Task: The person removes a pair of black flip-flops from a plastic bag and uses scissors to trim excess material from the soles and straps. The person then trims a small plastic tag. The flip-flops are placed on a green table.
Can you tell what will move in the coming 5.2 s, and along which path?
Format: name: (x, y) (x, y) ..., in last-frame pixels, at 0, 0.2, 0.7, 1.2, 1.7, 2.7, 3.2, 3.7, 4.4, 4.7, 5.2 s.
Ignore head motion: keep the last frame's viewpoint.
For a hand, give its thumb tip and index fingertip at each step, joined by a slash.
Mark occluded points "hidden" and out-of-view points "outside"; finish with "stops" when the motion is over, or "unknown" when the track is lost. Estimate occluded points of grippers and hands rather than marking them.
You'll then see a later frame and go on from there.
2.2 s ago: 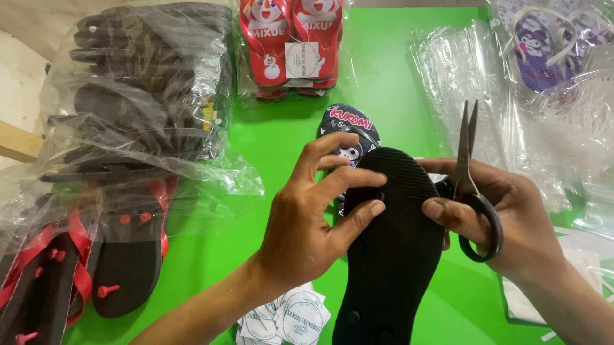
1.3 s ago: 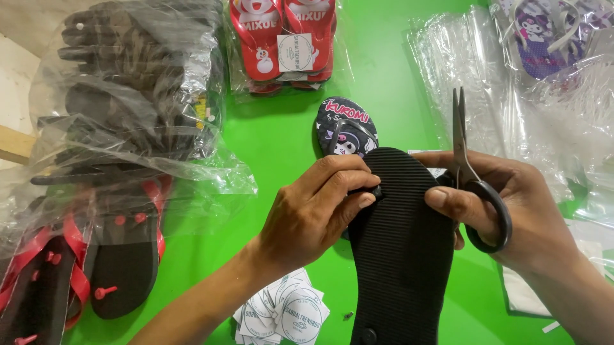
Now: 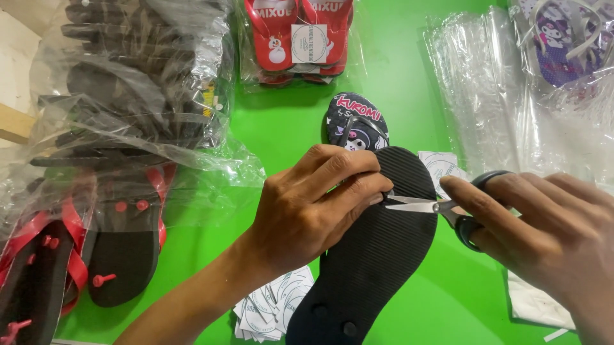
black Kuromi flip-flop: (369, 261) (371, 264) (370, 269) (368, 268) (373, 270) (395, 258) (391, 246) (393, 249) (388, 249) (393, 233) (395, 225)
black-handled scissors: (439, 207) (439, 203) (430, 202) (429, 202) (438, 203) (432, 214) (431, 220) (431, 221) (431, 171) (474, 161) (477, 179)
left hand: (381, 185)/(388, 180) (380, 182)/(381, 181) (372, 184)/(375, 182) (370, 183)/(372, 183) (365, 179)/(369, 180) (371, 182)/(365, 191) (369, 176)/(367, 192) (374, 178)/(369, 196) (388, 194)/(388, 192) (380, 198)/(371, 149) (384, 199)/(383, 185)
right hand: (462, 215)/(447, 179) (461, 207)/(448, 179) (461, 192)/(442, 181) (463, 195)/(444, 186) (462, 207)/(452, 187) (457, 230)/(445, 209) (427, 243)/(439, 222) (444, 241)/(445, 222) (419, 209)/(407, 171) (444, 209)/(437, 177) (439, 217)/(453, 165)

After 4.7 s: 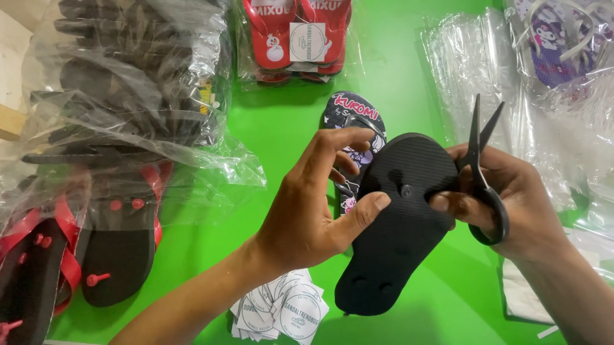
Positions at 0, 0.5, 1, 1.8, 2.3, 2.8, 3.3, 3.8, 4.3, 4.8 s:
black Kuromi flip-flop: (393, 232) (396, 224) (394, 228) (394, 238) (392, 239) (386, 241) (384, 241) (379, 241) (368, 255) (348, 264)
black-handled scissors: (474, 160) (477, 178) (465, 196) (464, 196) (458, 194) (454, 194) (452, 191) (453, 192) (453, 195) (455, 212)
left hand: (382, 196)/(373, 148) (386, 198)/(384, 184) (375, 205)/(376, 188) (374, 211)/(380, 196) (375, 212)/(377, 202) (371, 208)/(368, 206) (371, 205)/(365, 206) (371, 206)/(366, 203) (375, 214)/(368, 209) (371, 227)/(364, 221)
right hand: (444, 208)/(437, 176) (440, 216)/(453, 165) (432, 238)/(469, 199) (460, 203)/(476, 202) (458, 206)/(472, 197) (444, 213)/(466, 199) (444, 207)/(464, 199) (439, 210)/(465, 200) (441, 209)/(466, 203) (437, 229)/(463, 210)

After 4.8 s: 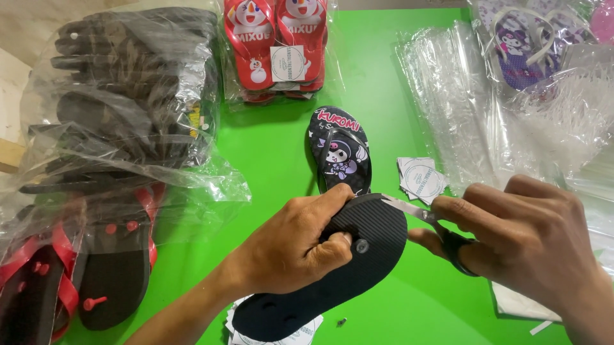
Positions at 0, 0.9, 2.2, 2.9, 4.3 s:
black Kuromi flip-flop: (326, 273) (343, 246) (334, 148) (372, 217) (368, 205)
black-handled scissors: (429, 217) (430, 210) (479, 144) (444, 213) (414, 181)
left hand: (346, 237)/(341, 231) (358, 245)/(360, 219) (296, 171)/(296, 143) (362, 234)/(372, 204) (357, 220)/(360, 196)
right hand: (414, 234)/(436, 214) (418, 238)/(404, 215) (455, 190)/(442, 167) (408, 258)/(437, 191) (382, 220)/(415, 178)

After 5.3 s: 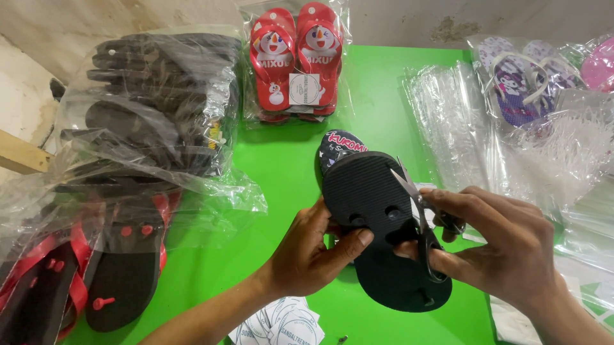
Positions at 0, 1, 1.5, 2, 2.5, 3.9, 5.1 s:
black Kuromi flip-flop: (382, 232) (375, 235) (357, 235) (348, 237) (346, 243) (328, 259) (330, 261)
black-handled scissors: (419, 198) (431, 200) (435, 207) (435, 203) (436, 213) (432, 238) (420, 258)
left hand: (367, 234)/(366, 221) (363, 234)/(364, 220) (350, 233)/(361, 200) (341, 229)/(356, 208) (337, 235)/(346, 195) (333, 268)/(331, 250) (333, 276)/(321, 264)
right hand: (424, 253)/(425, 199) (416, 256)/(435, 198) (420, 251)/(441, 209) (416, 259)/(443, 206) (420, 257)/(445, 213) (423, 288)/(440, 231) (419, 287)/(431, 247)

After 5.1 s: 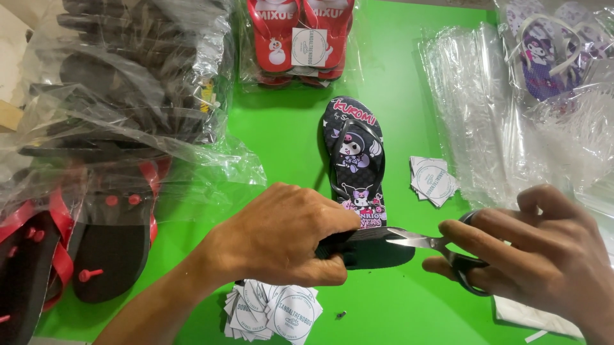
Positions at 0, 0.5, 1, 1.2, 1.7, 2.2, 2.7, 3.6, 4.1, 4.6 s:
black Kuromi flip-flop: (341, 249) (365, 257) (375, 217) (364, 190) (336, 177) (318, 124) stops
black Kuromi flip-flop: (355, 163) (355, 163) (364, 136) (388, 143) (426, 155) (424, 202) (394, 216) (396, 216) (376, 157) (372, 150)
black-handled scissors: (435, 243) (479, 222) (383, 142) (415, 130) (502, 137) (489, 165) (465, 204) (485, 170) (410, 227) (400, 231)
left hand: (340, 261)/(326, 247) (358, 262)/(359, 250) (403, 234)/(386, 243) (384, 199)/(368, 212) (341, 190)/(347, 193) (340, 195)/(366, 159) (365, 197)/(365, 182) (376, 253)/(372, 135) (383, 224)/(317, 135) (370, 205)/(343, 159)
right hand: (431, 274)/(448, 233) (467, 264)/(443, 219) (377, 154)/(384, 130) (400, 143)/(401, 121) (469, 137)/(481, 124) (455, 168)/(467, 152) (436, 196)/(450, 185) (446, 199)/(459, 149) (395, 286)/(423, 231) (375, 279)/(411, 239)

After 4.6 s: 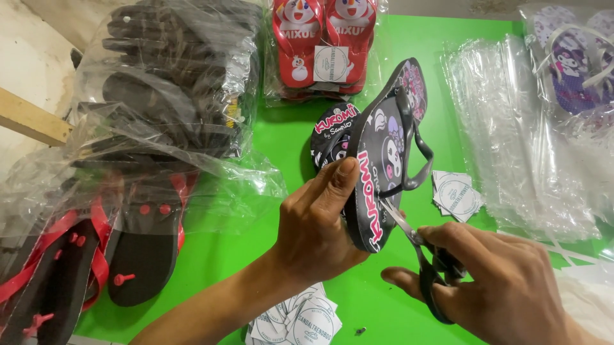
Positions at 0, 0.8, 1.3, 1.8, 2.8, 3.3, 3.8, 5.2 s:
black Kuromi flip-flop: (386, 155) (385, 156) (389, 157) (411, 155) (391, 156) (327, 136) (346, 142) (380, 137)
black-handled scissors: (414, 237) (408, 236) (407, 232) (410, 243) outside (529, 169) (446, 292) (452, 292)
left hand: (384, 209)/(357, 163) (400, 216)/(348, 154) (400, 224)/(344, 154) (389, 233)/(319, 167) (344, 212)/(305, 147) (364, 208)/(347, 151) (368, 188)/(358, 157) (311, 168)/(424, 189)
right hand: (389, 284)/(426, 244) (381, 261)/(421, 247) (392, 253)/(421, 241) (400, 258)/(430, 246) (549, 161)/(563, 127) (468, 211)/(472, 172) (409, 268)/(425, 260) (405, 264)/(430, 246)

